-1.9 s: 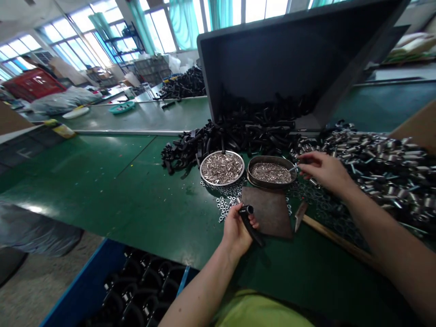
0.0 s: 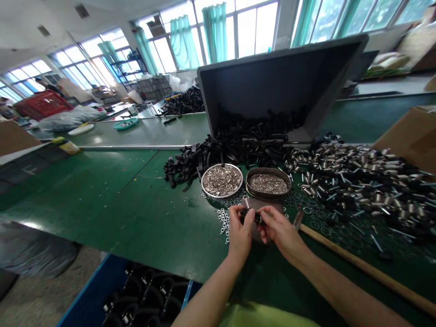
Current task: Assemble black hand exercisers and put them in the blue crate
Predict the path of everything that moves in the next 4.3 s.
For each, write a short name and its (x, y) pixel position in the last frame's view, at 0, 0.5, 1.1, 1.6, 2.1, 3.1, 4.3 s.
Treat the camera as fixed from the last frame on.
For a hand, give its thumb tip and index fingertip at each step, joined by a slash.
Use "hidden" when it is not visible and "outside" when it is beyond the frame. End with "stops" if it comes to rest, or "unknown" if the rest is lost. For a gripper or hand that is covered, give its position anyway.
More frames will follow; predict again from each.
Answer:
black exerciser handle with spring: (249, 218) (248, 223) (255, 223) (255, 227) (255, 227) (249, 215) (262, 231)
left hand: (253, 211)/(246, 210) (257, 234)/(248, 218) (262, 235)/(256, 217) (262, 239)/(254, 220) (262, 237)/(253, 220) (253, 211)/(249, 209) (270, 244)/(263, 220)
right hand: (259, 210)/(258, 214) (235, 186)/(235, 189) (246, 191)/(241, 190) (254, 213)/(256, 217) (255, 216)/(256, 221) (275, 185)/(273, 183) (274, 221)/(275, 220)

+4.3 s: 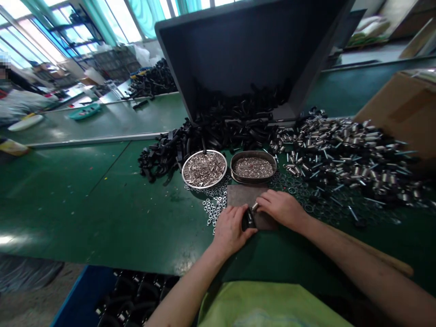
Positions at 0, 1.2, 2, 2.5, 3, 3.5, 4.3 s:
black exerciser handle with spring: (248, 219) (247, 217) (265, 219) (263, 221) (259, 224) (257, 234) (255, 225)
wooden-handled hammer: (351, 242) (302, 224) (308, 216) stops
black hooked exerciser handle: hidden hidden hidden (167, 152) (161, 164) (228, 209) (230, 218)
left hand: (257, 231)/(249, 208) (255, 231)/(245, 212) (187, 152)/(185, 148) (170, 144)/(169, 148) (169, 173)/(153, 167) (245, 216)/(238, 207) (253, 224)/(239, 202)
right hand: (260, 207)/(262, 206) (283, 217)/(274, 208) (261, 205)/(257, 202) (261, 206)/(257, 204) (256, 210)/(252, 209) (261, 215)/(254, 212) (264, 211)/(260, 213)

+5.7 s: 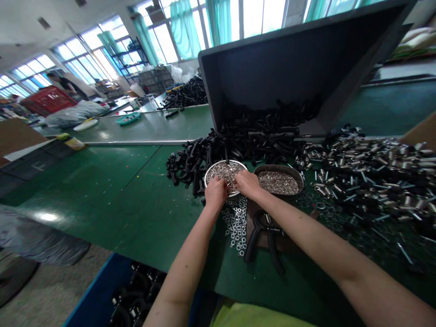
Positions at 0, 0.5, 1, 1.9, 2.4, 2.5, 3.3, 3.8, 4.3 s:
black exerciser handle with spring: (272, 245) (272, 245) (272, 245) (272, 245) (272, 245) (272, 245) (275, 246) (257, 232) (258, 230)
wooden-handled hammer: (340, 246) (340, 246) (340, 246) (340, 246) (361, 257) (363, 259) (335, 260) (333, 243) (333, 243)
black hooked exerciser handle: (254, 236) (254, 236) (258, 219) (259, 215) (256, 218) (256, 219) (256, 220) (276, 238) (278, 241)
left hand: (227, 186)/(227, 187) (232, 188)/(231, 188) (263, 225)/(262, 227) (264, 223)/(263, 226) (258, 237)/(266, 223) (258, 238)/(265, 223) (257, 237)/(264, 225) (283, 250)/(277, 233) (268, 197)/(269, 194)
right hand: (236, 183)/(236, 184) (251, 187)/(248, 188) (275, 210)/(270, 210) (264, 208)/(263, 210) (334, 246)/(340, 245) (341, 246)/(345, 247) (309, 247)/(296, 230) (308, 207)/(301, 205) (277, 187)/(276, 188)

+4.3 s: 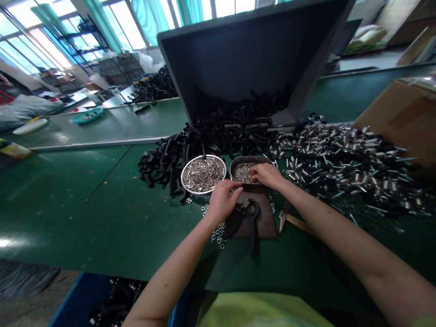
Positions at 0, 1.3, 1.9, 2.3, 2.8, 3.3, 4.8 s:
black exerciser handle with spring: (234, 221) (234, 221) (237, 217) (235, 222) (232, 229) hidden (147, 239)
wooden-handled hammer: (300, 225) hidden hidden (322, 235) (281, 215) (283, 216) (312, 235)
left hand: (242, 189)/(243, 186) (244, 176)/(239, 177) (250, 215)/(246, 214) (250, 215)/(246, 214) (250, 216)/(245, 211) (249, 219)/(243, 209) (190, 189)/(190, 190)
right hand: (253, 177)/(252, 178) (250, 199)/(249, 200) (249, 200)/(247, 198) (305, 231)/(311, 230) (274, 206)/(266, 200) (276, 209)/(269, 204) (302, 220)/(299, 215)

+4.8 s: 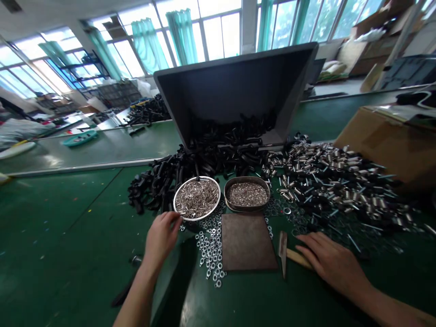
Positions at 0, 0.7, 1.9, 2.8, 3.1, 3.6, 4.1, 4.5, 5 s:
wooden-handled hammer: (313, 265) (338, 285) stops
black exerciser handle: hidden (226, 156) (211, 256) (248, 284) (258, 271) (245, 271) (248, 279) (245, 268) (233, 270)
metal coil spring: hidden (283, 190) (249, 263) (253, 255) (257, 253) (257, 256) (252, 245) (250, 247) (227, 237)
left hand: (182, 218)/(182, 218) (230, 157)/(226, 159) (225, 260)/(222, 246) (262, 269)/(254, 261) (278, 282)/(268, 272) (264, 277)/(258, 270) (249, 242)/(259, 262) (250, 253)/(252, 267) (230, 238)/(235, 253)
right hand: (302, 247)/(298, 241) (285, 196)/(288, 197) (245, 266)/(247, 258) (251, 258)/(246, 251) (254, 253)/(250, 246) (273, 206)/(274, 209) (258, 258)/(249, 239) (272, 217)/(267, 217) (292, 190)/(288, 190)

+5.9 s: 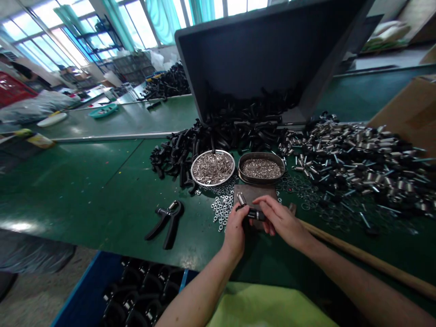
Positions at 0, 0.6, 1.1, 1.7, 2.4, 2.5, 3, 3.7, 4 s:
black exerciser handle: (249, 217) (240, 210) (249, 215) (249, 214) (249, 214) (249, 214) (250, 215) (252, 214) (236, 214)
metal coil spring: (241, 199) (243, 198) hidden hidden hidden hidden hidden (255, 200) (250, 194)
left hand: (248, 206)/(249, 209) (254, 217)/(238, 205) (258, 224)/(246, 206) (257, 225)/(247, 208) (257, 226)/(247, 207) (257, 226)/(248, 207) (257, 226)/(248, 208) (259, 224)/(254, 202) (238, 193)/(242, 199)
right hand: (260, 207)/(253, 205) (242, 191)/(244, 195) (219, 169)/(219, 171) (251, 201)/(246, 202) (256, 201)/(250, 199) (253, 203)/(247, 201) (247, 204)/(246, 206) (264, 173)/(263, 173) (271, 163)/(268, 163)

